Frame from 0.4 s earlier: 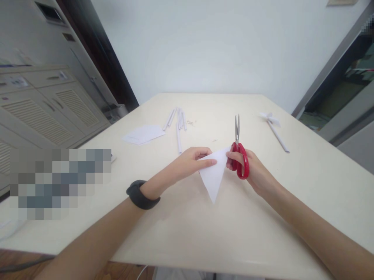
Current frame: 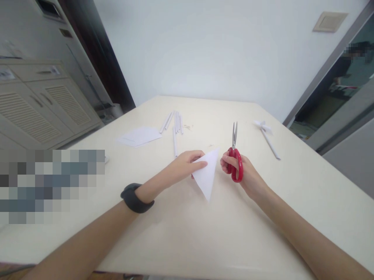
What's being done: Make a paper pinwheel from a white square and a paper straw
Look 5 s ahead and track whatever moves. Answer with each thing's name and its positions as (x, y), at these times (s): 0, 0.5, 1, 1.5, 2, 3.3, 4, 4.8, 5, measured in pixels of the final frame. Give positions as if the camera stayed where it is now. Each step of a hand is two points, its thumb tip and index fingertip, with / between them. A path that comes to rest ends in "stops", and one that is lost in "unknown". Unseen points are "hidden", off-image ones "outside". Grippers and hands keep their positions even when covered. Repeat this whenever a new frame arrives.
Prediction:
white paper square with diagonal folds: (206, 173) (211, 176) (210, 176) (207, 179) (205, 179) (207, 176) (203, 167) (199, 160) (205, 170)
red-handled scissors: (234, 152) (233, 153) (232, 154) (227, 157) (225, 156) (225, 156) (227, 155) (233, 151) (227, 156)
left hand: (208, 163)/(208, 167) (211, 167)/(212, 169) (215, 169)/(214, 169) (214, 167)/(213, 171) (214, 163)/(212, 164) (212, 160)/(211, 162) (210, 156)/(207, 159) (208, 154)/(206, 154) (215, 164)/(212, 163)
right hand: (225, 155)/(225, 162) (224, 159)/(225, 165) (223, 161)/(225, 165) (219, 167)/(223, 167) (216, 169)/(219, 167) (217, 167)/(220, 167) (219, 166)/(222, 165) (222, 160)/(224, 162) (216, 166)/(221, 167)

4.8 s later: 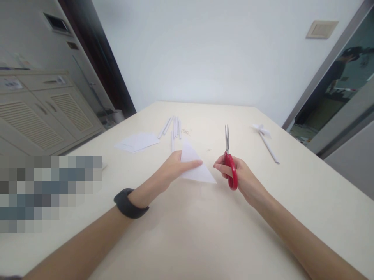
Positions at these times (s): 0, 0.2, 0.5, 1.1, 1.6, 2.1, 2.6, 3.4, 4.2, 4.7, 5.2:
white paper square with diagonal folds: (195, 167) (201, 177) (200, 176) (200, 177) (202, 181) (201, 181) (199, 188) (201, 173) (199, 150) (198, 149) (210, 156)
red-handled scissors: (228, 157) (222, 163) (220, 164) (220, 165) (221, 165) (220, 166) (217, 170) (226, 161) (224, 163) (223, 161) (229, 159)
left hand: (203, 160)/(202, 160) (210, 171)/(208, 169) (209, 170)/(211, 168) (210, 171)/(210, 172) (206, 167)/(204, 170) (203, 166)/(205, 169) (204, 174)/(202, 177) (194, 154)/(201, 162) (213, 175)/(215, 154) (211, 172)/(212, 155) (215, 177)/(215, 162)
right hand: (217, 166)/(220, 169) (212, 173)/(217, 174) (209, 175)/(215, 175) (212, 179)/(216, 176) (216, 180)/(219, 177) (214, 182)/(217, 178) (212, 186)/(216, 182) (215, 173)/(220, 173) (212, 173)/(216, 174) (214, 167)/(217, 174) (216, 165)/(222, 168)

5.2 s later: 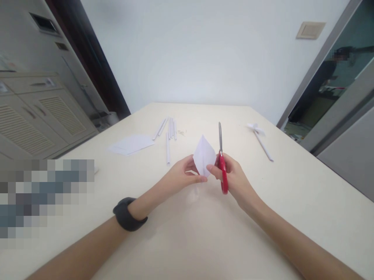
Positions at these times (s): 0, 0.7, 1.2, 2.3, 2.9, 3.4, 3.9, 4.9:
white paper square with diagonal folds: (204, 156) (199, 158) (190, 149) (194, 154) (197, 166) (207, 177) stops
red-handled scissors: (222, 159) (228, 157) (220, 158) (219, 175) (220, 187) stops
left hand: (209, 178)/(210, 162) (200, 161)/(201, 146) (191, 155)/(193, 146) (195, 159)/(194, 146) (197, 169)/(198, 162) (86, 177)/(57, 148) (24, 205)/outside (73, 175)/(68, 146)
right hand: (210, 166)/(216, 168) (214, 162)/(221, 170) (211, 164)/(214, 171) (221, 174)/(221, 172) (220, 156)/(211, 161) (211, 161)/(209, 160) (211, 165)/(214, 170) (213, 163)/(209, 159)

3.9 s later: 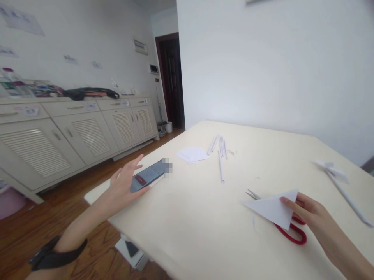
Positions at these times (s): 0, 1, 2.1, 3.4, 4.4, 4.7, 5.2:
white paper square with diagonal folds: (276, 209) (280, 210) (278, 200) (272, 208) (264, 203) (258, 197) (261, 190)
left hand: (148, 180)/(145, 156) (170, 169)/(173, 149) (272, 197)/(268, 208) (272, 199)/(272, 201) (269, 197)/(275, 192) (264, 197)/(272, 192) (264, 188)/(275, 184)
right hand: (281, 197)/(281, 203) (289, 196)/(279, 190) (291, 194)/(283, 190) (286, 204)/(273, 193) (283, 214)/(270, 190) (280, 213)/(265, 189) (276, 212)/(266, 186)

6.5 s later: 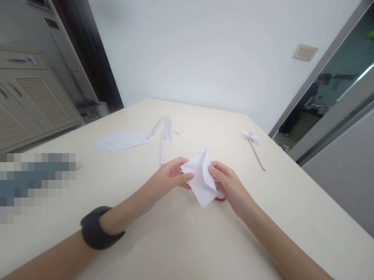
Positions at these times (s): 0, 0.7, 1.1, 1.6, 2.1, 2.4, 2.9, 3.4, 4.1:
white paper square with diagonal folds: (200, 177) (189, 186) (186, 182) (187, 177) (193, 175) (195, 174) (197, 182) (201, 189) (201, 191)
left hand: (196, 173)/(200, 166) (188, 167)/(191, 165) (187, 162)/(194, 162) (189, 164)/(195, 165) (193, 168)/(194, 180) (198, 176)/(187, 185) (197, 179)/(184, 189) (200, 183)/(202, 190) (200, 181)/(196, 195)
right hand: (211, 165)/(208, 172) (212, 186)/(188, 185) (202, 189)/(191, 186) (203, 184)/(197, 183) (203, 179)/(208, 185) (202, 178)/(211, 189) (204, 178)/(205, 167) (202, 179)/(203, 182) (203, 178)/(205, 183)

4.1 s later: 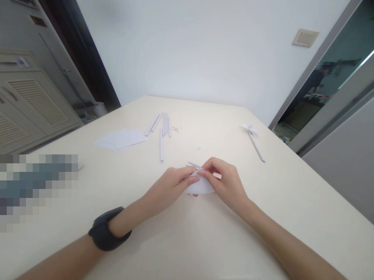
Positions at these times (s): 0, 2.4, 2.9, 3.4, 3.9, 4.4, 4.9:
white paper square with diagonal folds: (200, 184) (194, 181) (197, 181) (194, 178) (200, 195) stops
left hand: (199, 175)/(196, 188) (190, 184)/(192, 173) unknown

